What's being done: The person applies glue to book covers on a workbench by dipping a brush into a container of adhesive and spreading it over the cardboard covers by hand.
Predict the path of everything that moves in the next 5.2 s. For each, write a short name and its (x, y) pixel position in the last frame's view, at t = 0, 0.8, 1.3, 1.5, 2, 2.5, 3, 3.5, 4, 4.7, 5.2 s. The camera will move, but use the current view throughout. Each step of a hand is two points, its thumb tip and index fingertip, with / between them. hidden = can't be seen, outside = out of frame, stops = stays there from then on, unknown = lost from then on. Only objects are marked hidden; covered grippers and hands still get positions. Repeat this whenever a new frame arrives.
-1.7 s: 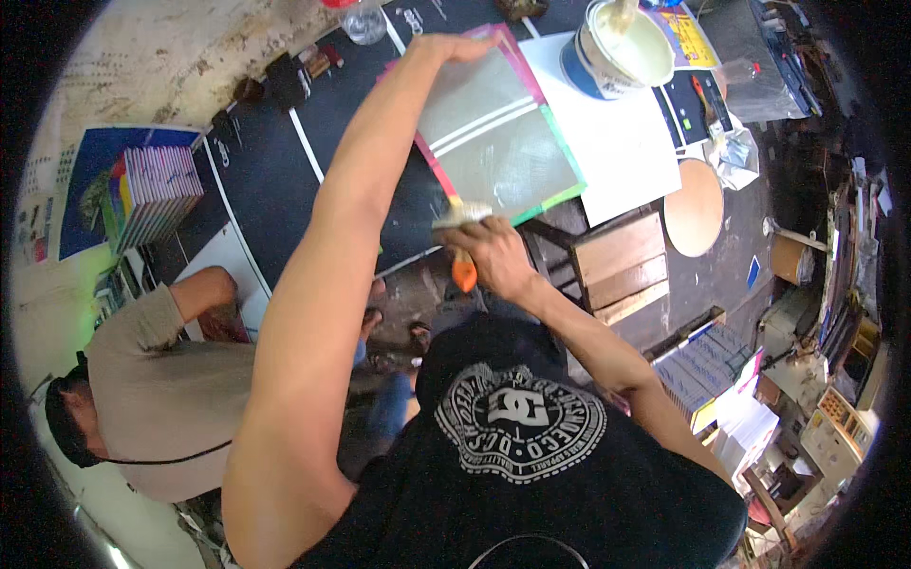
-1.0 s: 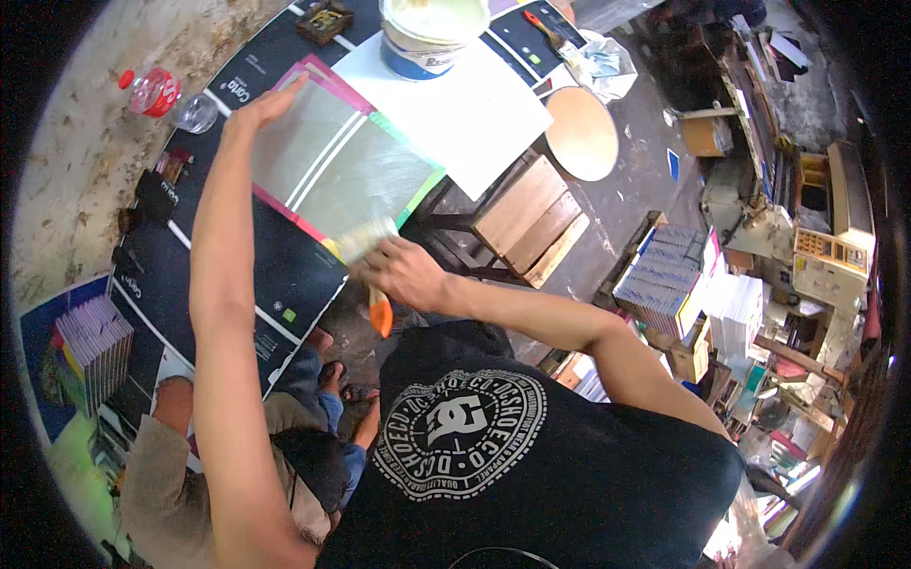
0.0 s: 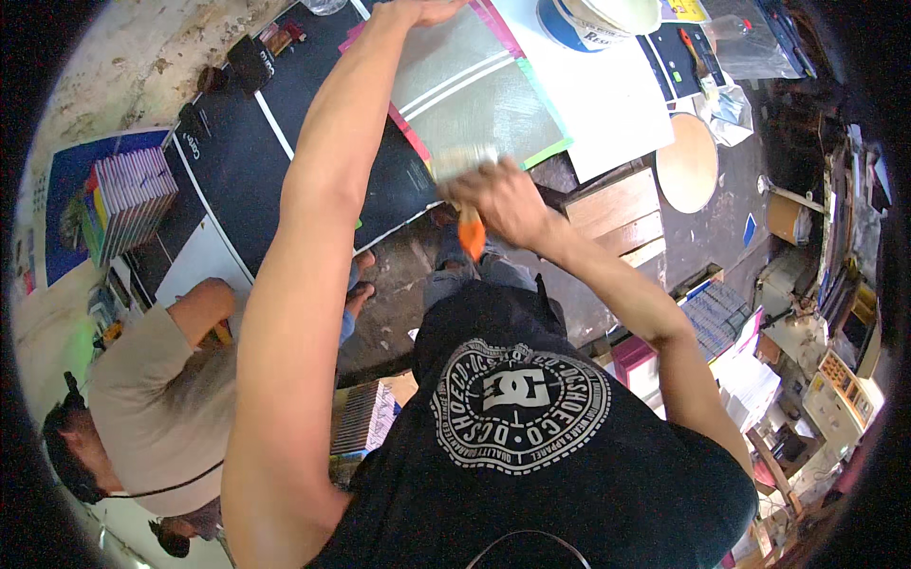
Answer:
orange-handled glue brush: (467, 189) (529, 175) (518, 145) (632, 140) (581, 50) (436, 5) (328, 10) (387, 77) (449, 65) (389, 216) (420, 209)
left hand: (475, 6)/(445, 6) (465, 3)/(437, 3) (477, 209)/(456, 183) (474, 204)/(453, 180) (479, 199)/(452, 188) (486, 203)/(454, 186) (489, 206)/(458, 188) (492, 203)/(465, 189) (477, 169)/(430, 145) (426, 42)/(413, 43) (426, 29)/(406, 28)
right hand: (481, 198)/(456, 186) (544, 180)/(526, 175) (525, 140)/(537, 144) (612, 126)/(618, 149) (546, 43)/(556, 65) (439, 10)/outside (340, 26)/(347, 5) (390, 79)/(388, 55) (438, 70)/(445, 56) (406, 209)/(392, 201) (430, 198)/(409, 193)

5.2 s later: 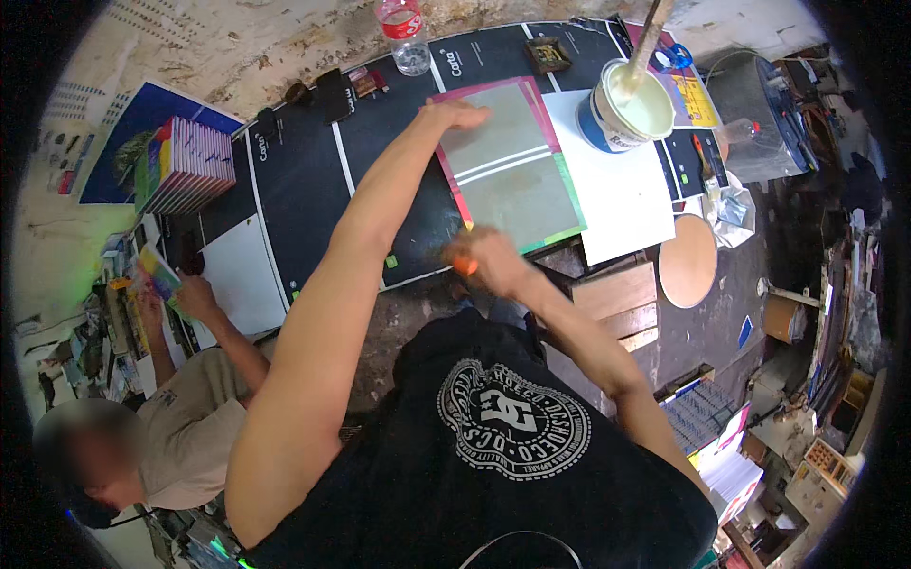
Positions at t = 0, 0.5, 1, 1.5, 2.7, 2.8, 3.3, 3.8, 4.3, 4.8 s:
orange-handled glue brush: (458, 257) (537, 274) (496, 138) (532, 175) (476, 103) (518, 68) (545, 151) (641, 287) (725, 292) (654, 94)
cardboard book cover with colorful edges: (504, 166) (515, 166) (500, 168) (490, 170) (492, 195) (491, 199) (487, 204) (474, 203) (344, 231) (334, 240)
left hand: (493, 113)/(476, 106) (500, 115)/(480, 101) (456, 166)/(444, 170) (452, 167)/(434, 166) (435, 212)/(430, 217) (442, 212)/(433, 216) (432, 215)/(429, 217) (419, 215)/(418, 217) (304, 237)/(304, 238) (327, 264)/(328, 265)
right hand: (469, 250)/(452, 242) (543, 275)/(534, 265) (497, 137)/(509, 143) (541, 164)/(546, 179) (451, 102)/(470, 102) (494, 71)/(508, 68) (538, 138)/(547, 148) (646, 286)/(651, 288) (729, 297)/(728, 286) (663, 96)/(673, 96)

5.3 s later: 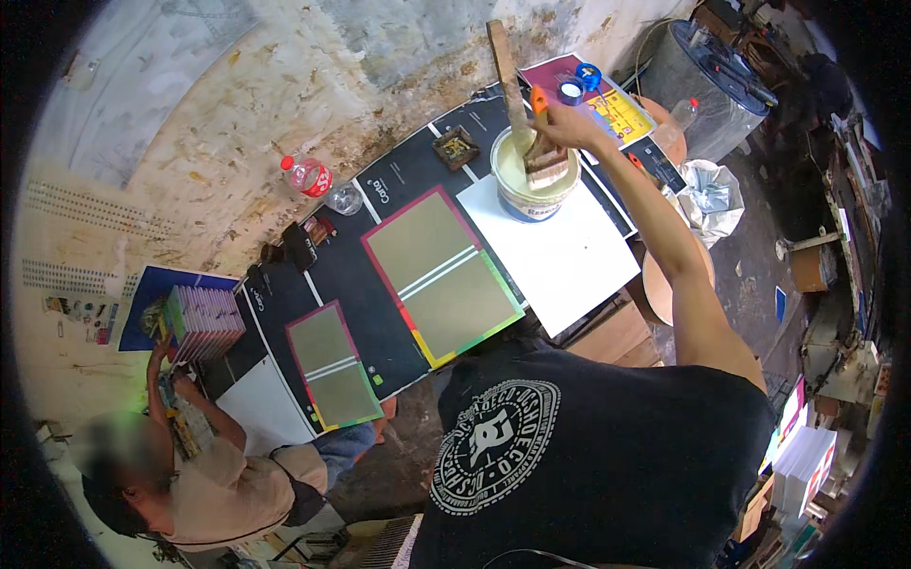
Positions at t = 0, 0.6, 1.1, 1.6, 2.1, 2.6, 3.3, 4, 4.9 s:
orange-handled glue brush: (542, 139) (492, 130) (485, 213) (497, 231) (426, 228) (515, 251) (550, 267) (455, 199) (394, 160)
left hand: (428, 454)/(437, 457) (416, 359)/(395, 347) (460, 358)/(421, 317) (460, 353)/(419, 315) (462, 354)/(421, 316) (461, 359)/(420, 315) (454, 361)/(420, 316) (450, 361)/(420, 318) (437, 362)/(417, 327)
right hand: (522, 124)/(539, 130) (483, 150)/(474, 116) (472, 210)/(485, 215) (475, 241)/(491, 239) (421, 238)/(412, 228) (494, 258)/(504, 259) (529, 275)/(539, 282) (439, 211)/(459, 202) (396, 181)/(405, 178)

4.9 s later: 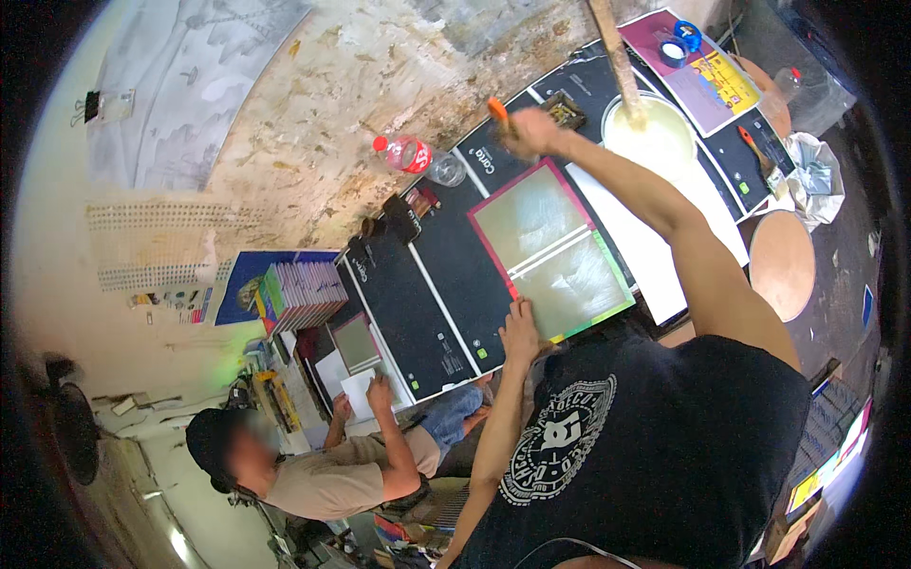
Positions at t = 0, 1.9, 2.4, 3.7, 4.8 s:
orange-handled glue brush: (505, 125) (585, 292) (656, 240) (505, 212) (572, 152)
left hand: (545, 336)/(528, 300) (565, 342)/(534, 290) (563, 342)/(532, 293) (552, 332)/(542, 301) (460, 245)/(469, 242)
right hand: (509, 148)/(518, 143) (584, 288)/(599, 301) (639, 243)/(653, 247) (503, 202)/(499, 198) (572, 156)/(571, 135)

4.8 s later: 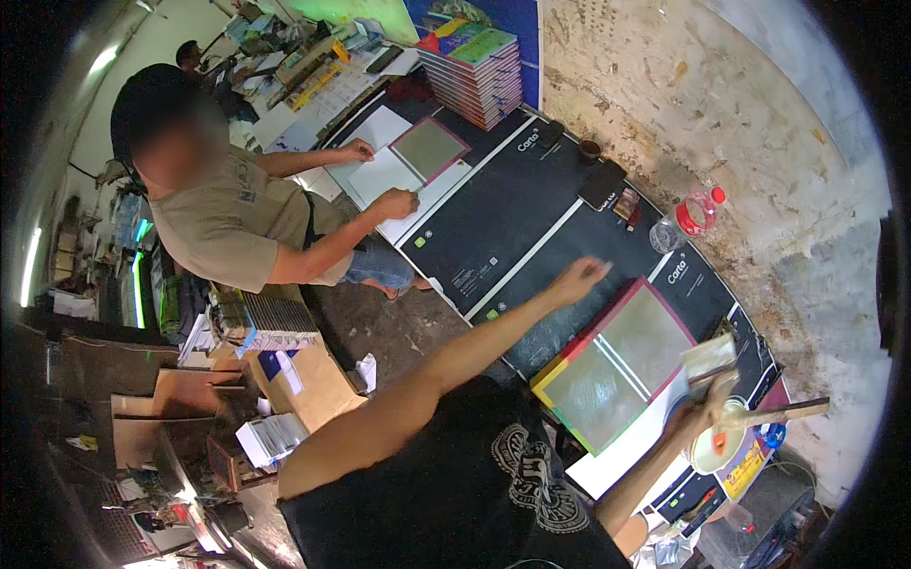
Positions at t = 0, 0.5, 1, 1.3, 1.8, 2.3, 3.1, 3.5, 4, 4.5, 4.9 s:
orange-handled glue brush: (713, 381) (593, 346) (638, 312) (617, 338) (592, 337) (550, 366) (522, 388) (511, 383) (508, 387) (529, 404) (577, 383)
left hand: (617, 281)/(615, 284) (701, 348)/(668, 340) (688, 361)/(661, 344) (686, 358)/(674, 343) (683, 362)/(671, 338) (680, 364)/(673, 335) (675, 360)/(668, 333) (672, 355)/(653, 334) (672, 358)/(654, 334) (675, 364)/(653, 342) (675, 365)/(656, 341)
right hand: (715, 387)/(723, 375) (599, 352)/(595, 328) (620, 316)/(633, 297) (609, 333)/(619, 322) (581, 354)/(591, 338) (557, 375)/(570, 354) (521, 397)/(533, 374) (511, 392)/(521, 367) (517, 396)/(525, 373) (516, 415)/(528, 395) (571, 393)/(578, 374)

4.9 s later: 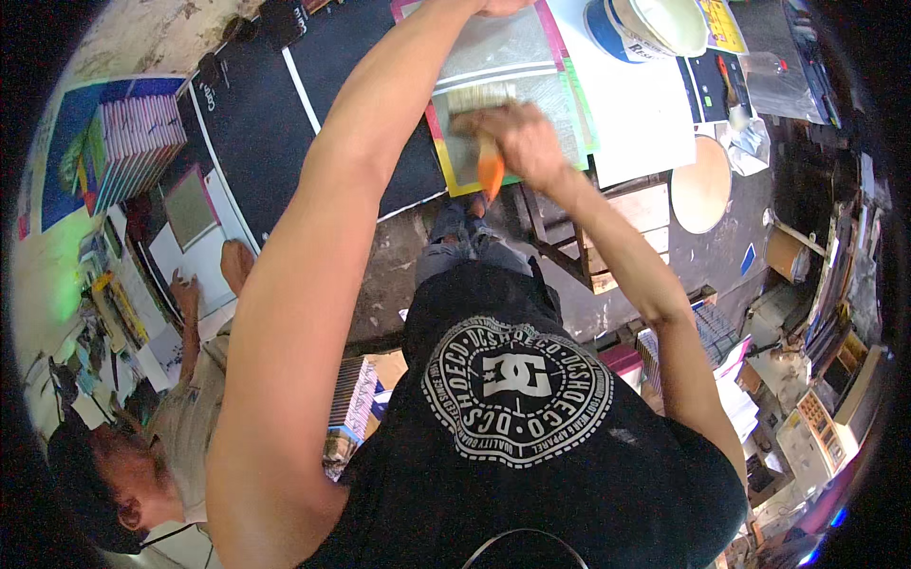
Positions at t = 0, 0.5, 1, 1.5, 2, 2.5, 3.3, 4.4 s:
orange-handled glue brush: (485, 131) (530, 141) (582, 157) (588, 76) (599, 88) (668, 116) (445, 2) (458, 15)
left hand: outside/(488, 11) (529, 1)/(489, 6) outside (488, 154)/(451, 106) (491, 162)/(452, 112) (497, 158)/(453, 114) (502, 165)/(448, 122) (502, 165)/(448, 122)
right hand: (497, 143)/(474, 124) (543, 147)/(519, 138) (603, 159)/(585, 156) (570, 71)/(579, 71) (584, 78)/(591, 90) (654, 104)/(660, 108) outside (451, 20)/(460, 8)

